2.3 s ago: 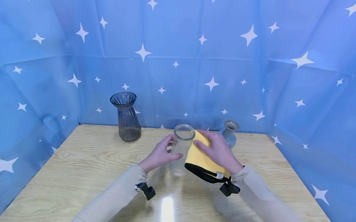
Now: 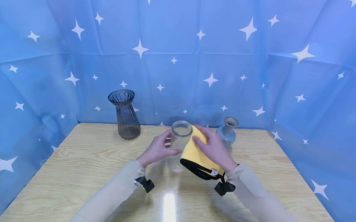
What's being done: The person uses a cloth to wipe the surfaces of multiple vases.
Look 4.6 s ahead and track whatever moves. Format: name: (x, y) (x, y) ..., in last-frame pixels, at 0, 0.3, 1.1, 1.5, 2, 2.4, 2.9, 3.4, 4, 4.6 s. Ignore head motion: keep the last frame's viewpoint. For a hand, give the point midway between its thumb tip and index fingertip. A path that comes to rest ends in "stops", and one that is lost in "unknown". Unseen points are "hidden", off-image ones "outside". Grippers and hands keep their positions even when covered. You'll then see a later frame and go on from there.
yellow cloth with black trim: (199, 155) (198, 168) (198, 178) (198, 178) (199, 157) (197, 154) (196, 173) (196, 179) (198, 175) (196, 152)
right hand: (197, 131) (197, 145) (195, 159) (194, 157) (197, 135) (197, 131) (196, 152) (194, 160) (194, 154) (195, 129)

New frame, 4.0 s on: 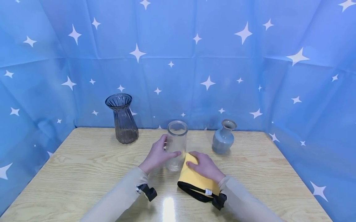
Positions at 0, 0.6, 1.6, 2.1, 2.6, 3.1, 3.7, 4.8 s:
clear glass vase: (176, 146) (176, 146) (177, 147) (177, 147) (173, 140) (161, 129) (155, 123) (155, 123)
yellow cloth with black trim: (196, 179) (194, 156) (198, 181) (211, 192) (216, 186) (220, 190) (221, 194) (252, 188)
right hand: (192, 158) (193, 132) (194, 164) (200, 172) (206, 166) (212, 168) (213, 171) (247, 167)

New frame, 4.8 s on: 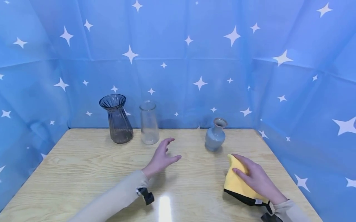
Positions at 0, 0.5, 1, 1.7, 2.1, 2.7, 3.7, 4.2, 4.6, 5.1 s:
blue-gray ceramic vase: (216, 135) (216, 135) (216, 135) (215, 135) (208, 139) (190, 148) (175, 160) stops
yellow cloth with black trim: (241, 182) (251, 187) (250, 188) (246, 190) (240, 189) (215, 182) (197, 177) (191, 172) (188, 174) (193, 180)
left hand: (182, 147) (204, 139) (216, 136) (220, 135) (214, 138) (195, 150) (181, 162) stops
right hand: (236, 162) (247, 165) (246, 165) (240, 168) (234, 168) (209, 160) (189, 156) (192, 147) (191, 153) (193, 159)

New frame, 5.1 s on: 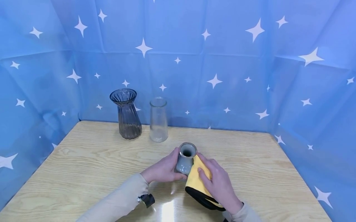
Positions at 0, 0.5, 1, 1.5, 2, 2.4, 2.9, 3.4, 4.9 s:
yellow cloth with black trim: (202, 184) (201, 197) (202, 199) (206, 194) (206, 184) (202, 183) (203, 175) (207, 181) (204, 192)
right hand: (203, 162) (203, 171) (200, 176) (202, 171) (204, 162) (201, 158) (207, 151) (203, 159) (199, 173)

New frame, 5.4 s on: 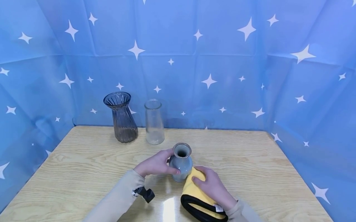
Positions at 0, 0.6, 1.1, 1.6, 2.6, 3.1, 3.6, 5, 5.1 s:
yellow cloth with black trim: (200, 196) (207, 181) (201, 175) (205, 180) (206, 194) (208, 184) (203, 180) (203, 197) (201, 198)
right hand: (197, 173) (197, 167) (200, 152) (200, 160) (199, 172) (201, 163) (198, 157) (199, 174) (199, 175)

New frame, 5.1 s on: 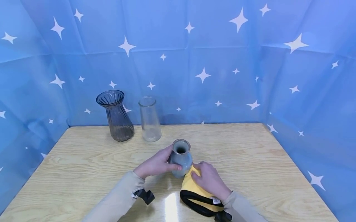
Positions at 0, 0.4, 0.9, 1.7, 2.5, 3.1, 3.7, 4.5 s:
yellow cloth with black trim: (199, 192) (198, 192) (202, 187) (196, 170) (202, 172) (199, 184) (199, 182) (201, 167)
left hand: (189, 157) (188, 157) (187, 157) (185, 157) (189, 155) (182, 155) stops
right hand: (196, 170) (195, 172) (196, 168) (192, 145) (195, 151) (192, 162) (193, 161) (190, 148)

